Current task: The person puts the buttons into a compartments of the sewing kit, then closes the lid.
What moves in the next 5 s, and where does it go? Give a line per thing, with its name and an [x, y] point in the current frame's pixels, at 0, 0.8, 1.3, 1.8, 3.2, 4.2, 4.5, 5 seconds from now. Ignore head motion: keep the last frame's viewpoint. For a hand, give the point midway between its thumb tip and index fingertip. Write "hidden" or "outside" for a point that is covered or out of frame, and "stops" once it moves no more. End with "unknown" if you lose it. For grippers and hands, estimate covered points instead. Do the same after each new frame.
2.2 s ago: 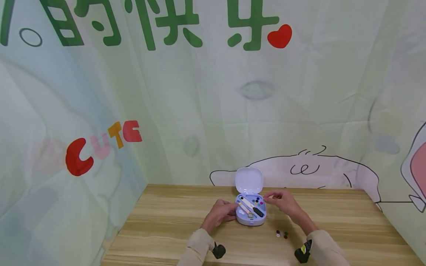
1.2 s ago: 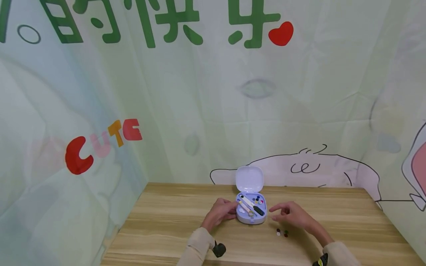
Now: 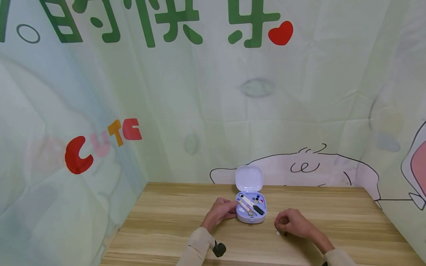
dark brown button: [276, 228] [270, 210] [263, 200] stops
pale pink button: [281, 229] [281, 229] [281, 229] [281, 229] [280, 229] [273, 214] [268, 206] [265, 199]
right hand: [267, 225] [261, 206] [256, 196] [259, 198] [270, 226] [264, 211] [259, 204] [257, 197]

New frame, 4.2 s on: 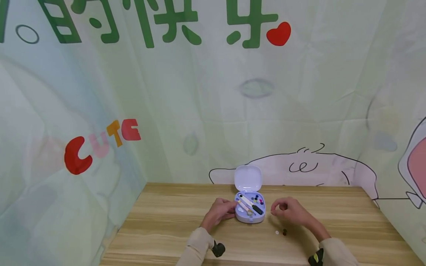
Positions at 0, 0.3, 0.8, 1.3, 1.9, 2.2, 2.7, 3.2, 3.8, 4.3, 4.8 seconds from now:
pale pink button: [272, 214] [267, 206] [264, 199] hidden hidden hidden hidden hidden hidden hidden hidden
dark green button: [285, 231] [285, 231] [285, 231] [285, 231] [285, 231] [285, 231] [284, 229] [285, 229] [277, 215] [267, 202] [262, 200]
right hand: [263, 210] [258, 203] [256, 196] [257, 194] [270, 214] [274, 225] [275, 228] [277, 229] [269, 214] [260, 201] [257, 197]

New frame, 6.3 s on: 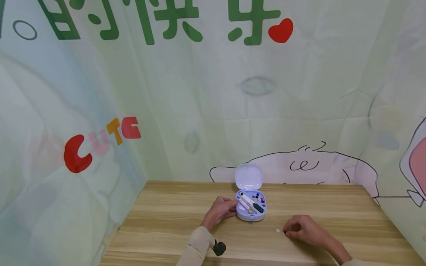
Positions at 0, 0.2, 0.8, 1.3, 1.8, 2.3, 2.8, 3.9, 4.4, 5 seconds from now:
dark red button: [285, 232] [285, 232] [281, 225] [271, 207] [263, 198] [262, 199] hidden hidden hidden hidden
white button: [278, 231] [278, 231] [278, 231] [278, 231] [278, 231] [278, 231] [278, 231] [276, 230] [275, 229] [269, 209]
right hand: [275, 231] [275, 231] [273, 222] [263, 204] [255, 196] [258, 196] [268, 219] [266, 227] [266, 225] [261, 206]

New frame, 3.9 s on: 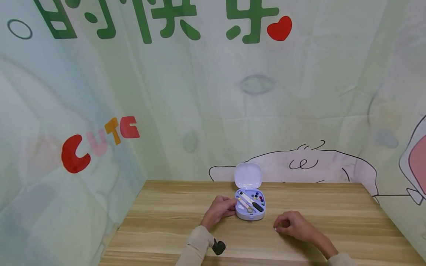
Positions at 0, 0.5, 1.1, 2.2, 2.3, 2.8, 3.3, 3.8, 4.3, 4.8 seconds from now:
lavender sewing kit lid: [248, 176] [248, 176] [248, 176] [248, 176] [248, 176] [248, 176] [248, 176] [250, 180] [249, 188] [250, 198]
white button: [276, 229] [275, 228] [269, 208] hidden hidden hidden hidden hidden hidden hidden
right hand: [266, 226] [265, 224] [260, 205] [253, 189] [254, 187] [257, 178] [254, 173] [256, 174] [254, 184] [253, 197]

